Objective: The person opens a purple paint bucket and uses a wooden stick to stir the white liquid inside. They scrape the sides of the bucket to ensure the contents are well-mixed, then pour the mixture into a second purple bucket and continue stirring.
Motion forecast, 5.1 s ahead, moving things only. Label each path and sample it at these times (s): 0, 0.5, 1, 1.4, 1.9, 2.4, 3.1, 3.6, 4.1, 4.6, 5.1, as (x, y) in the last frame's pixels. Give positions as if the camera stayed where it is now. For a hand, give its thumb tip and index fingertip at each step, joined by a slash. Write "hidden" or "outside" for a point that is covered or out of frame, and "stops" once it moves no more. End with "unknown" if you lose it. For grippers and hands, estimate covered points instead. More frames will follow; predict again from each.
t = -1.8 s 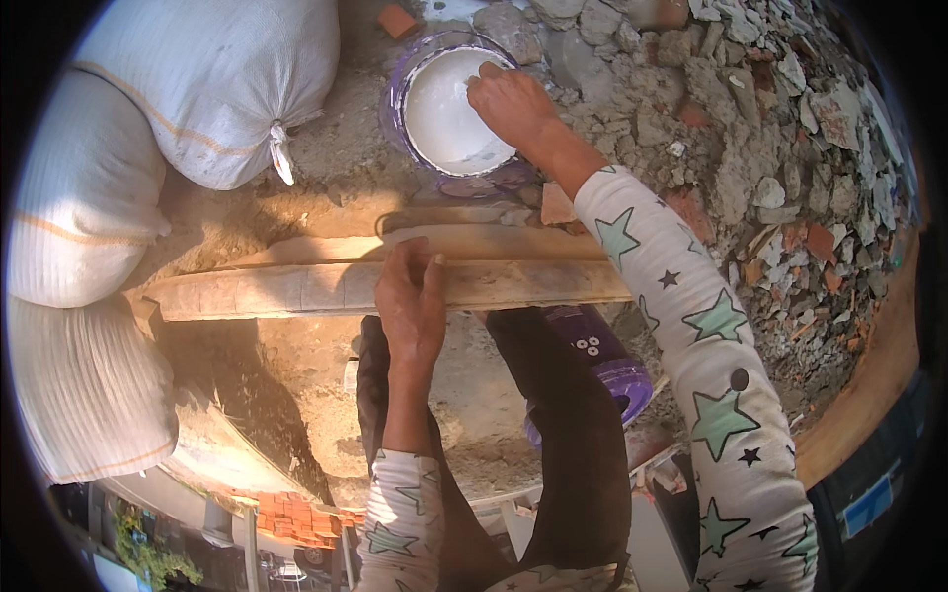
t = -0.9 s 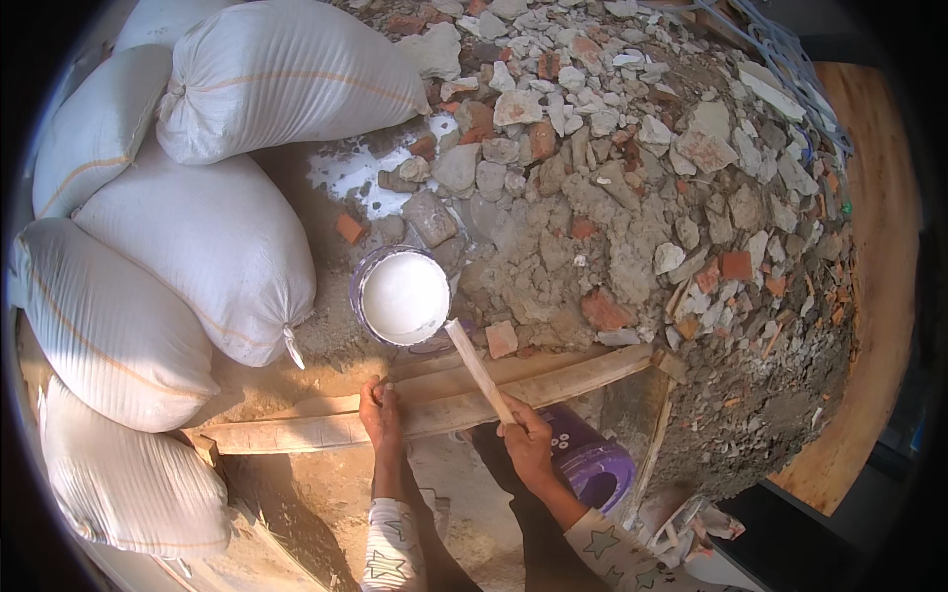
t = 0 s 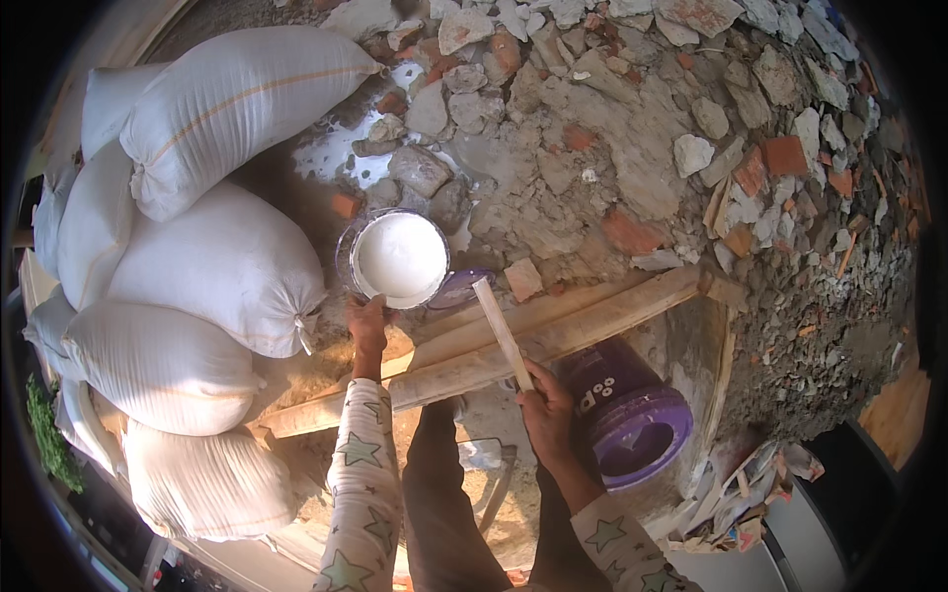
small purple paint bucket: (400, 259) (403, 243) (432, 198) (645, 2) outside outside outside outside outside outside hidden
wooden stirring stick: (504, 334) (503, 331) (535, 345) (612, 372) (626, 464) (636, 455) (854, 285) (855, 273) (857, 273) (853, 267) (853, 265)
left hand: (380, 295)/(375, 292) (376, 281)/(375, 271) (361, 242)/(365, 216) outside unknown
right hand: (526, 394)/(525, 365) (524, 391)/(523, 360) (553, 411)/(555, 376) (603, 439)/(614, 409) (613, 519)/(615, 503) (621, 515)/(629, 496) (848, 329)/(856, 305) (856, 307)/(858, 285) (860, 300)/(861, 291) (863, 297)/(863, 274) (866, 293)/(863, 275)

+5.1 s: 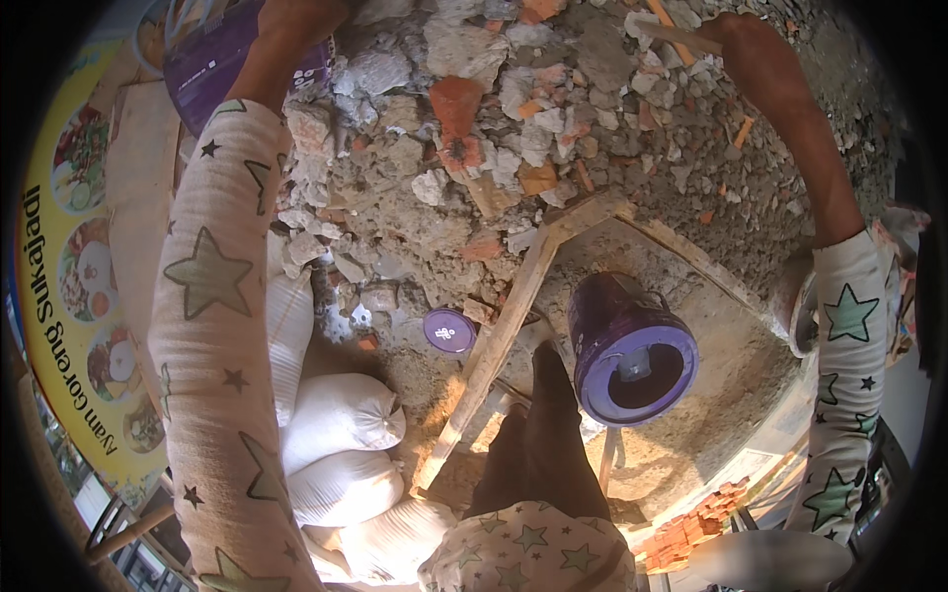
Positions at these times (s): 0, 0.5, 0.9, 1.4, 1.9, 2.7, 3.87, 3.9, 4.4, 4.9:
small purple paint bucket: (230, 67) (229, 89) (238, 135) (251, 144) (279, 258) (351, 388) (403, 429) (405, 429) (424, 441) (425, 449)
wooden stirring stick: (678, 37) (681, 36) (672, 33) (674, 35) (668, 31) (440, 354) (446, 418) (449, 419) (465, 410) (459, 414)
left hand: outside (275, 33)/(253, 15) (224, 97)/(205, 86) (236, 181)/(242, 182) (271, 303)/(260, 306) (344, 410)/(332, 410) (396, 446)/(379, 433) (400, 448)/(381, 435) (438, 455)/(409, 437) (439, 463)/(412, 446)
right hand: (732, 43)/(706, 28) (729, 42)/(707, 27) (720, 31)/(698, 22) (721, 25)/(700, 14) (707, 23)/(696, 16) (517, 357)/(470, 350) (484, 422)/(466, 408) (487, 423)/(467, 409) (504, 418)/(481, 406) (492, 422)/(471, 412)

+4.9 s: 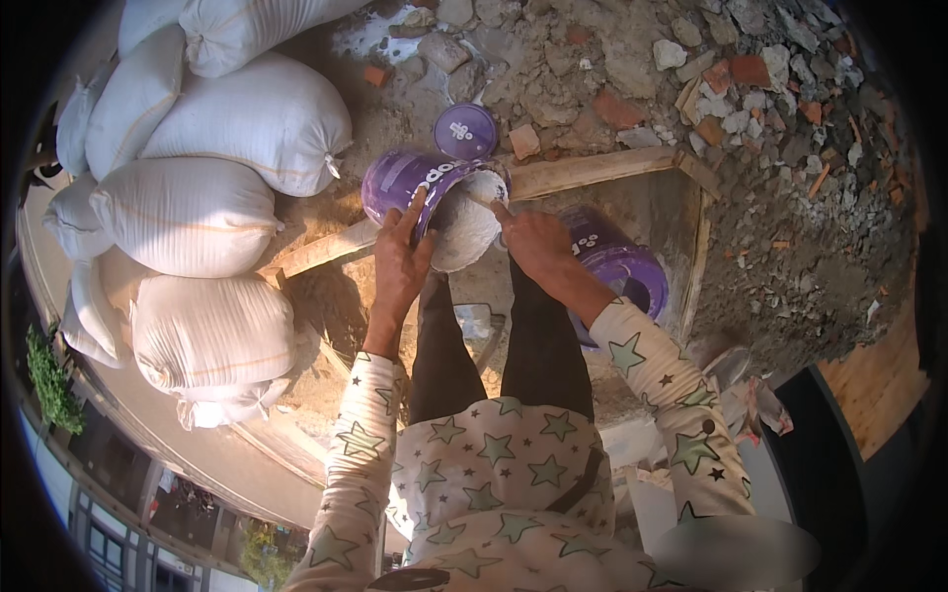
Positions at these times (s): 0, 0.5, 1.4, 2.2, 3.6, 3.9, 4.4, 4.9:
small purple paint bucket: (436, 204) (434, 217) (422, 234) (441, 216) (446, 208) (448, 209) (447, 204) (446, 197)
wooden stirring stick: (483, 201) (467, 245) (442, 298) (462, 276) (492, 194) (489, 243) (503, 213) (501, 230)
left hand: (432, 235)/(423, 188) (406, 236)/(395, 202) (386, 263)/(391, 222) (422, 206)/(414, 181) (431, 185)/(424, 162) (434, 190)/(428, 166) (433, 180)/(427, 158) (426, 168)/(419, 153)
right hand: (517, 236)/(496, 210) (516, 260)/(484, 247) (478, 322)/(468, 304) (506, 303)/(497, 286) (537, 233)/(516, 204) (528, 260)/(500, 235) (554, 240)/(513, 214) (544, 269)/(513, 226)

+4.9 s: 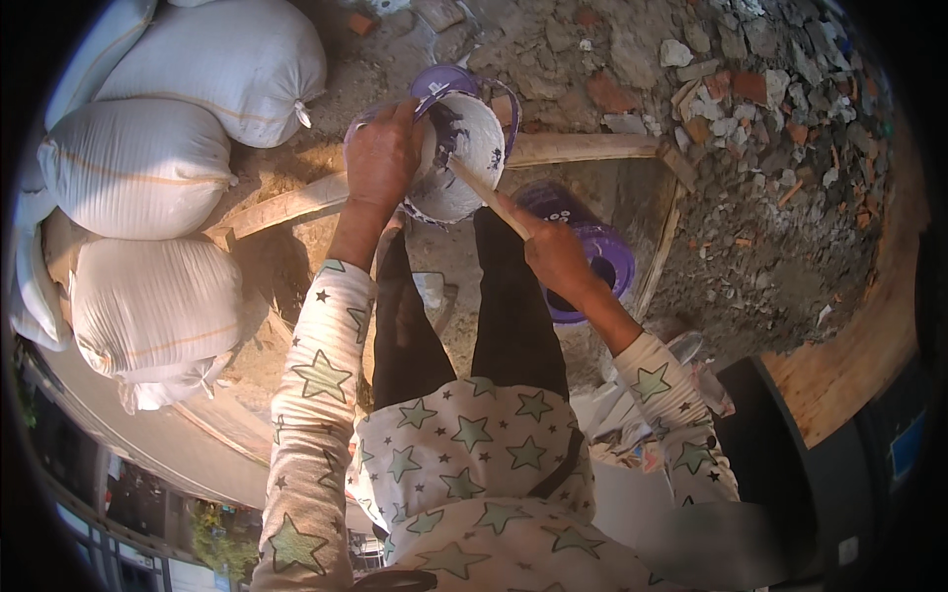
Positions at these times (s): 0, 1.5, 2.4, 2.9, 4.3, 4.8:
wooden stirring stick: (490, 197) (476, 208) (444, 212) (466, 173) (484, 160) (492, 167)
right hand: (532, 241)/(505, 194) (531, 219)/(532, 217) (495, 223)/(489, 215) (508, 193)/(505, 183) (527, 180)/(517, 157) (537, 192)/(523, 167)

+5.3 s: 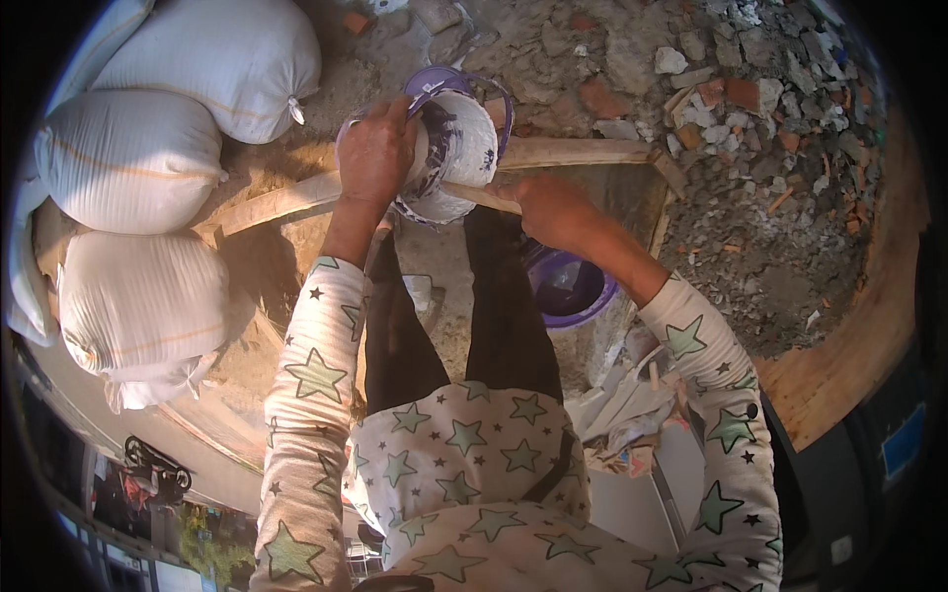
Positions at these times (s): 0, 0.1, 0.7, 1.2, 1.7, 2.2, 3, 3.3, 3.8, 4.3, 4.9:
small purple paint bucket: (434, 152) (433, 158) (434, 168) (427, 170) (427, 174) (428, 181) (431, 179) (437, 174) (441, 170) (443, 169) (432, 169)
wooden stirring stick: (481, 197) (474, 197) (483, 163) (452, 219) (454, 231) (461, 193) (482, 199) (481, 231) (488, 203) (477, 177) (462, 224)
left hand: (415, 121)/(408, 109) (419, 125)/(413, 110) (424, 135)/(417, 115) (399, 146)/(398, 121) (409, 160)/(404, 133) (414, 169)/(408, 141) (417, 160)/(414, 130) (437, 160)/(431, 133) (434, 149)/(428, 127) (436, 142)/(429, 122) (422, 141)/(415, 122)
right hand: (526, 208)/(504, 191) (524, 208)/(503, 190) (529, 191)/(502, 177) (506, 226)/(468, 209) (501, 245)/(464, 223) (502, 219)/(477, 202) (538, 218)/(499, 205) (531, 239)/(497, 218) (541, 225)/(508, 207) (520, 204)/(504, 185) (517, 231)/(481, 210)

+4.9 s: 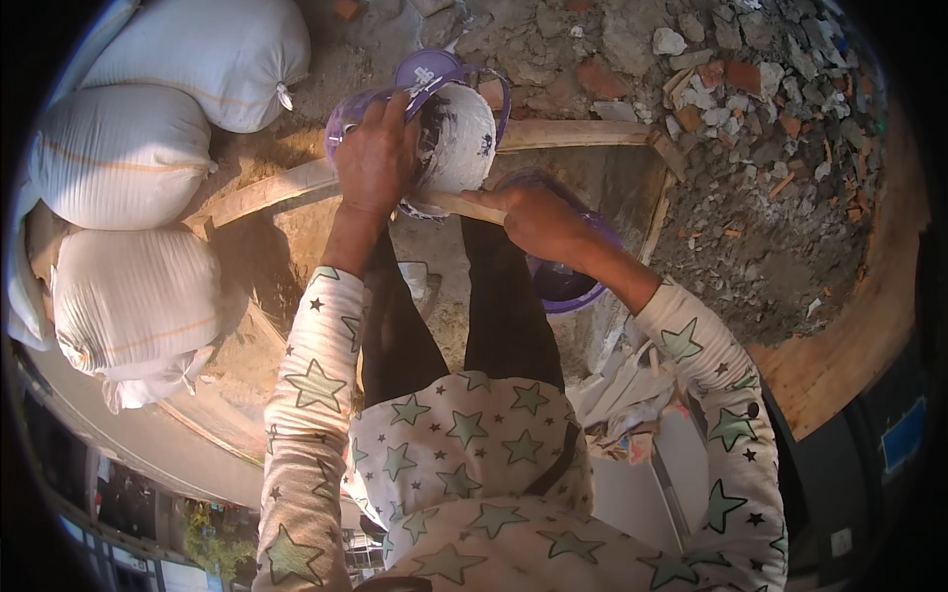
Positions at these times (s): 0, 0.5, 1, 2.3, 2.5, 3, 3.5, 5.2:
small purple paint bucket: (430, 148) (438, 146) (438, 144) (430, 144) (434, 145) (418, 165) (422, 167) (441, 150)
wooden stirring stick: (461, 206) (484, 184) (478, 177) (471, 164) (472, 170) (481, 200) (454, 177) (497, 146)
left hand: (419, 119)/(412, 100) (431, 121)/(424, 100) (429, 108)/(425, 87) (433, 105)/(424, 86) (435, 107)/(422, 81) (387, 201)/(363, 151) (403, 147)/(368, 134) (480, 108)/(464, 93)
right hand: (518, 213)/(480, 191) (532, 203)/(497, 177) (533, 193)/(503, 165) (527, 187)/(496, 164) (525, 199)/(500, 168) (523, 228)/(493, 193) (515, 213)/(485, 179) (558, 175)/(529, 144)

